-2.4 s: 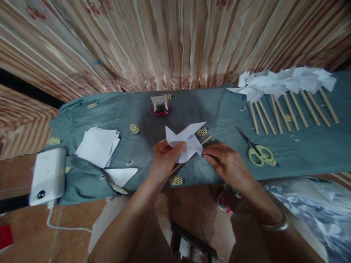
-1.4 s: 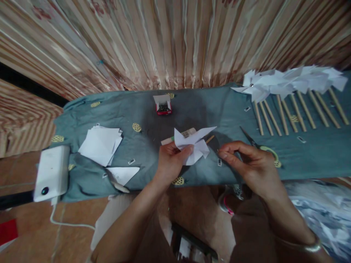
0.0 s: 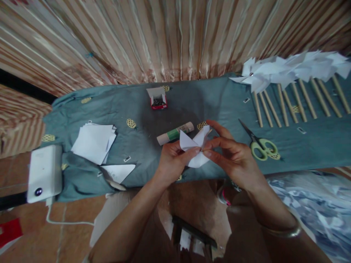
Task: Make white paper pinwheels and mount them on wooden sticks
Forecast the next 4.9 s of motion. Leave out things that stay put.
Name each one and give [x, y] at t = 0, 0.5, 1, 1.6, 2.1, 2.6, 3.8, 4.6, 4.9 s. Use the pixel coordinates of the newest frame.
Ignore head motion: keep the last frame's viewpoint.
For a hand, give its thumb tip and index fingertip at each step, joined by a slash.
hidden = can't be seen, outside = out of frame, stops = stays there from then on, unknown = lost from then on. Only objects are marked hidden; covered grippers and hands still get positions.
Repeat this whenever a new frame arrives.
white paper pinwheel: [197, 147] [197, 147] [197, 147] [196, 148] [197, 144] [201, 147] [199, 146] [222, 170] [219, 177]
left hand: [202, 149]/[199, 149] [202, 149]/[200, 149] [203, 150]/[201, 148] [205, 152]/[202, 145] [203, 147]/[199, 144] [206, 147]/[203, 146] [201, 145]/[199, 144] [190, 153]/[192, 147] [191, 152]/[195, 150]
right hand: [205, 151]/[204, 152] [205, 152]/[205, 153] [204, 150]/[204, 152] [203, 149]/[202, 150] [204, 146]/[209, 139] [203, 148]/[202, 143] [200, 149]/[198, 143] [227, 170]/[222, 162] [223, 177]/[220, 173]

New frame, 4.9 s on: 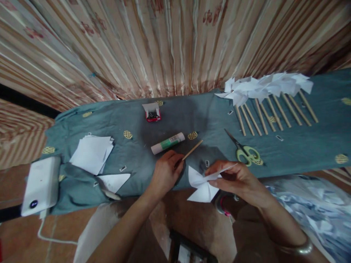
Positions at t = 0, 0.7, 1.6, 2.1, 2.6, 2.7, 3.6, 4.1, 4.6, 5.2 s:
white paper pinwheel: [205, 183] [201, 191] [196, 182] [196, 185] [193, 180] [193, 180] [191, 182] stops
wooden stick: [186, 156] [191, 191] [191, 197] [190, 198] stops
left hand: [182, 160]/[186, 159] [187, 200]/[189, 201] [188, 200]/[194, 204] [189, 199]/[192, 208] [188, 199]/[194, 207] [189, 199]/[195, 207] [188, 198]/[195, 210] [188, 199]/[196, 208] [188, 197]/[191, 211] [188, 197]/[193, 213]
right hand: [208, 182]/[206, 179] [206, 189]/[201, 189] [203, 181]/[197, 178] [201, 184]/[197, 182] [201, 180]/[195, 176] [200, 180]/[195, 176] [197, 185]/[195, 179] stops

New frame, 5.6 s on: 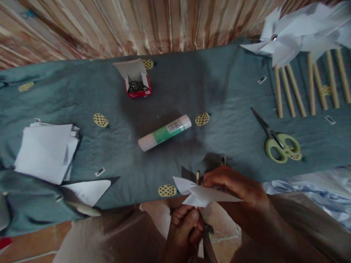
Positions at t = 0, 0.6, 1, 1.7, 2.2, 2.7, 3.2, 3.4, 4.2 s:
left hand: [196, 211]/[200, 215] [194, 207]/[198, 223] [194, 210]/[201, 227] [193, 209]/[198, 220] [194, 208]/[199, 213] [193, 208]/[198, 225] [192, 205]/[198, 226] stops
right hand: [209, 195]/[206, 191] [208, 196]/[205, 194] [207, 198]/[205, 193] [207, 202]/[205, 198] [209, 191]/[201, 190] [203, 194]/[201, 190] [204, 192]/[201, 190] [204, 194]/[201, 189] [206, 191]/[202, 189]

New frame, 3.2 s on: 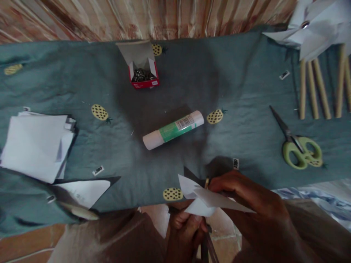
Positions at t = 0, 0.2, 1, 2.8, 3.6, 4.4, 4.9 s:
white paper pinwheel: [205, 199] [205, 198] [206, 198] [205, 190] [206, 187] [202, 211] [238, 124]
wooden stick: [201, 218] [201, 217] [201, 217] [208, 262] outside outside [222, 230]
metal thumbtack: hidden hidden hidden hidden hidden [202, 215] [240, 120]
left hand: [199, 210]/[204, 231] [199, 211]/[203, 232] [201, 210]/[205, 231] [214, 249]/[211, 222] [217, 255]/[216, 224] outside/[213, 247] [240, 206]/[234, 188]
right hand: [215, 198]/[212, 196] [216, 200]/[213, 195] [217, 197]/[213, 194] [203, 188]/[213, 181] [201, 186]/[215, 176] [240, 207]/[221, 176] [316, 172]/[267, 153]

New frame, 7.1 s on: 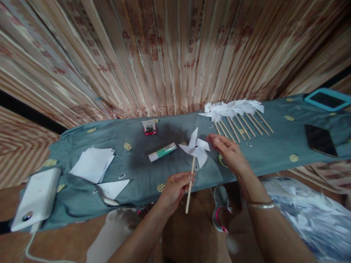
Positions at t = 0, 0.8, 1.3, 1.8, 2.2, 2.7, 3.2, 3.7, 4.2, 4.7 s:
white paper pinwheel: [196, 147] [190, 143] [188, 143] [187, 142] [193, 145] [192, 144] [192, 145] [190, 142] stops
wooden stick: [191, 182] [188, 177] [188, 176] [187, 176] [190, 181] [188, 179] [188, 179] [187, 176] stops
metal thumbtack: [196, 147] [190, 142] [188, 142] [188, 142] [193, 145] [191, 144] [192, 144] [190, 142] stops
left hand: [196, 174]/[195, 174] [192, 171]/[191, 170] [192, 170]/[191, 169] [191, 170]/[191, 169] [194, 174]/[194, 173] [192, 172]/[192, 171] [193, 172]/[194, 171] [191, 170]/[191, 170] stops
right hand: [214, 139]/[210, 137] [203, 147]/[202, 147] [198, 150]/[197, 151] [193, 155]/[195, 158] [216, 138]/[215, 139] [204, 145]/[206, 148] [206, 143]/[207, 146] [202, 148]/[205, 152] [195, 155]/[198, 161] [196, 157]/[196, 160]

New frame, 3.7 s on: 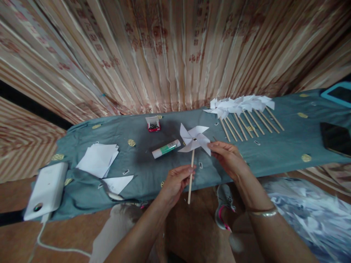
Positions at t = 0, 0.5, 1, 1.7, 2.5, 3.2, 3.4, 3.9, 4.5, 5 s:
right hand: [207, 145]/[210, 150] [200, 152]/[203, 158] [201, 154]/[200, 158] [213, 143]/[214, 144] [203, 151]/[205, 154] [206, 146]/[206, 150] [205, 147]/[206, 151] [202, 149]/[202, 151] [215, 142]/[211, 147] [210, 143]/[211, 146]

